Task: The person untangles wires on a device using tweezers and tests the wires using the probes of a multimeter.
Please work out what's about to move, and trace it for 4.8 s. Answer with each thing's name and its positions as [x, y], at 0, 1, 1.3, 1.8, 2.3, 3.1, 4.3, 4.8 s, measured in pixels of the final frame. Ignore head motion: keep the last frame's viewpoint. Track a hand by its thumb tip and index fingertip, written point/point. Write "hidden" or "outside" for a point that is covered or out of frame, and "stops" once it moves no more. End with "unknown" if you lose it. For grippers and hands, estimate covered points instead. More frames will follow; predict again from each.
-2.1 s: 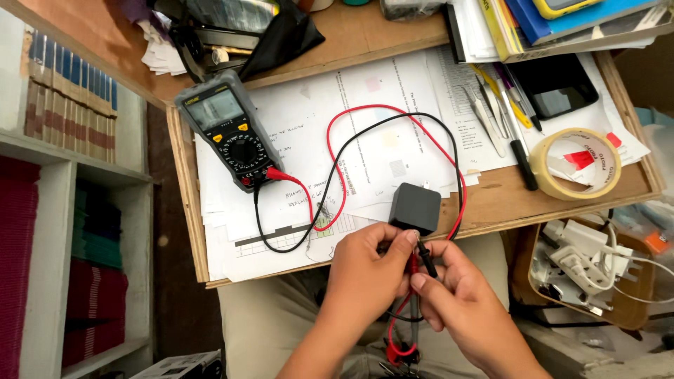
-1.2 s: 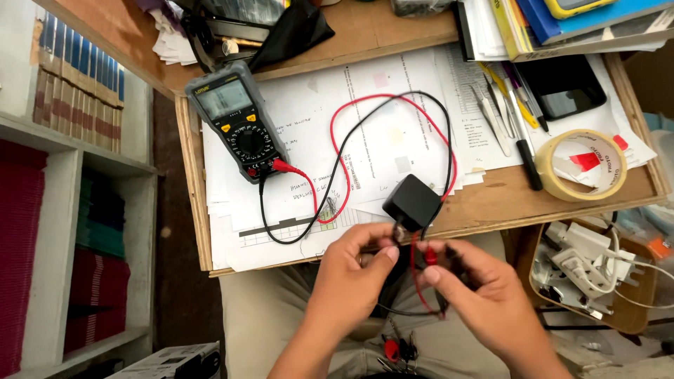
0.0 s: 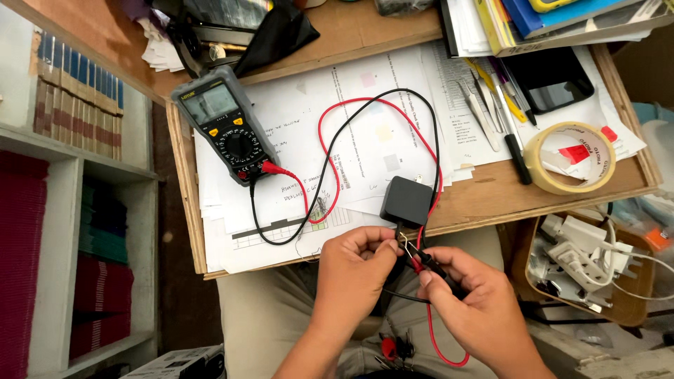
red multimeter probe: [418, 267] [424, 260] [426, 259] [430, 264] [448, 248] [447, 244] [426, 257] [424, 256]
black multimeter probe: [442, 274] [451, 268] [450, 263] [454, 270] [457, 247] [455, 254] [463, 277] [461, 274]
left hand: [394, 243]/[398, 238] [407, 244]/[409, 241] [407, 245]/[410, 241] [408, 243]/[411, 242] [409, 245]/[412, 242] [408, 246]/[413, 250] [406, 236]/[410, 235] [406, 237]/[411, 238]
right hand: [426, 276]/[414, 260] [432, 268]/[418, 256] [434, 264]/[421, 256] [436, 272]/[426, 259] [430, 244]/[425, 236] [435, 252]/[424, 249] [429, 270]/[426, 256] [429, 267]/[422, 254]

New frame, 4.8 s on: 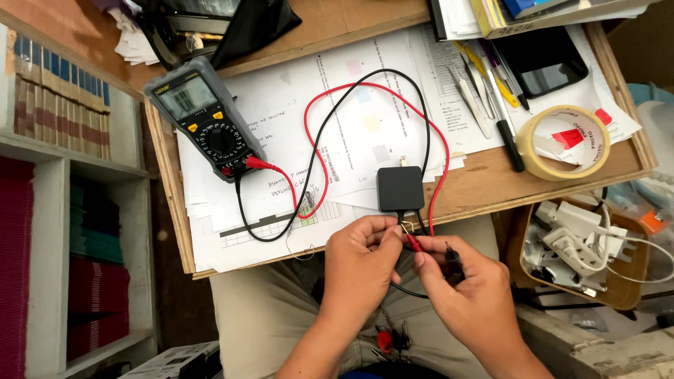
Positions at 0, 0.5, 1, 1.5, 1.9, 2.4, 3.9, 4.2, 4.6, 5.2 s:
black power adapter: [400, 188] [401, 189] [411, 189] [407, 194] [406, 193] [404, 196] [337, 188] [335, 192] stops
red multimeter probe: [417, 247] [415, 243] [429, 266] [429, 272] [431, 272] [423, 276] [353, 272] [353, 268] [353, 269] [357, 272]
black multimeter probe: [454, 264] [449, 258] [460, 249] [458, 253] [460, 254] [475, 304] [366, 278] stops
thin black cable with stripped end: hidden hidden hidden hidden hidden hidden [409, 292] [440, 297] [464, 299] [468, 301]
left hand: [398, 229]/[403, 229] [400, 230]/[405, 232] [409, 227]/[416, 230] [413, 235]/[423, 239] [417, 236]/[420, 239] [410, 235]/[416, 243] [327, 229]/[346, 233] [331, 233]/[347, 238] stops
right hand: [422, 258]/[414, 245] [420, 253]/[415, 252] [420, 255]/[419, 248] [420, 259]/[421, 263] [431, 253]/[422, 260] [432, 309]/[432, 282] [388, 294]/[385, 286] [367, 305]/[367, 292] [381, 299]/[369, 262] [373, 293]/[363, 269]

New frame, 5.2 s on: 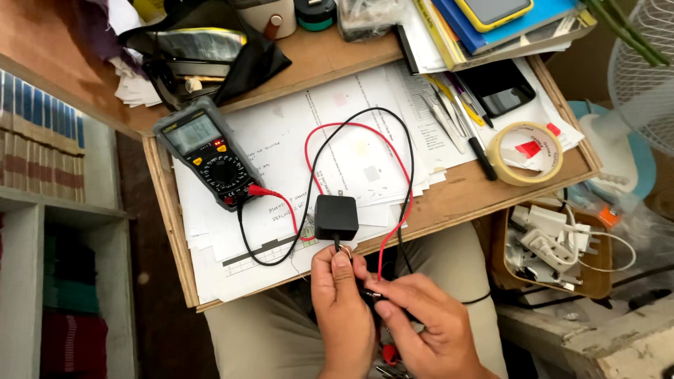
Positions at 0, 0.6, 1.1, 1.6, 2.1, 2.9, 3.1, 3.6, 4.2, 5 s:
black power adapter: [336, 217] [330, 214] [334, 188] [351, 176] [342, 183] [349, 179] [329, 175] [317, 165] stops
red multimeter probe: [363, 290] [356, 297] [371, 295] hidden hidden hidden hidden [348, 265] [350, 264] hidden
black multimeter probe: [369, 295] [350, 278] [370, 257] [396, 230] [395, 245] [393, 264] [391, 267] [376, 253] stops
thin black cable with stripped end: [472, 301] [473, 299] [479, 289] [427, 302] [421, 285] [414, 266] [481, 284] [484, 267] [510, 322] [468, 288]
left hand: [338, 257]/[349, 259] [327, 247]/[339, 255] [334, 217]/[341, 230] [354, 201]/[365, 210] [345, 214]/[352, 220] [343, 207]/[353, 222] [321, 205]/[332, 216] [309, 192]/[318, 210] [311, 191]/[321, 205] [309, 190]/[319, 203]
right hand: [384, 305]/[373, 283] [645, 221]/[611, 274] outside [408, 237]/[390, 222] [397, 277]/[362, 255] [406, 278]/[401, 231] [576, 238]/[556, 226] [513, 289]/[510, 297] [551, 313]/[536, 326] [480, 308]/[476, 295]

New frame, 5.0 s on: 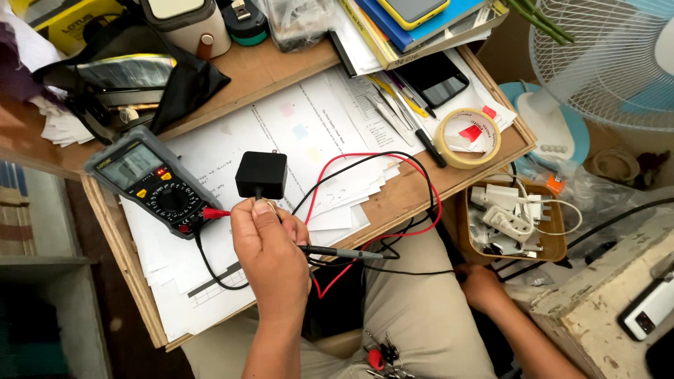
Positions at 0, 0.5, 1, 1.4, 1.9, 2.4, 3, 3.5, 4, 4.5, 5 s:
black power adapter: [261, 175] [270, 176] stops
thin black cable with stripped end: [442, 273] [587, 268] [505, 326] [412, 303] [415, 296] [506, 312] [414, 279] [474, 318] [528, 322] [531, 322] [416, 273]
left hand: [260, 204]/[272, 216] [268, 205]/[281, 219] stops
right hand: [456, 290]/[450, 278] [624, 249]/[621, 248] [635, 291]/[619, 272] [431, 277]/[418, 274] [435, 273]/[421, 268] [570, 251]/[550, 237] [441, 260]/[430, 256] [579, 273]/[563, 248] [651, 316]/[586, 255] [612, 276]/[581, 249] [457, 248]/[444, 237]

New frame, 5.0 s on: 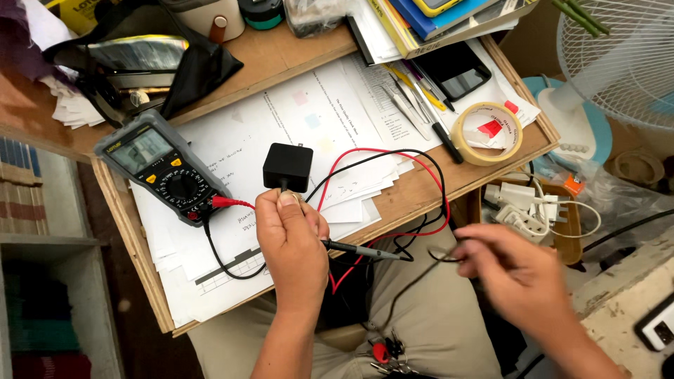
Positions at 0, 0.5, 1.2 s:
thin black cable with stripped end: [430, 270] [427, 264] [527, 356]
right hand: [474, 247]/[460, 234] [460, 246]/[448, 238] outside/[606, 273]

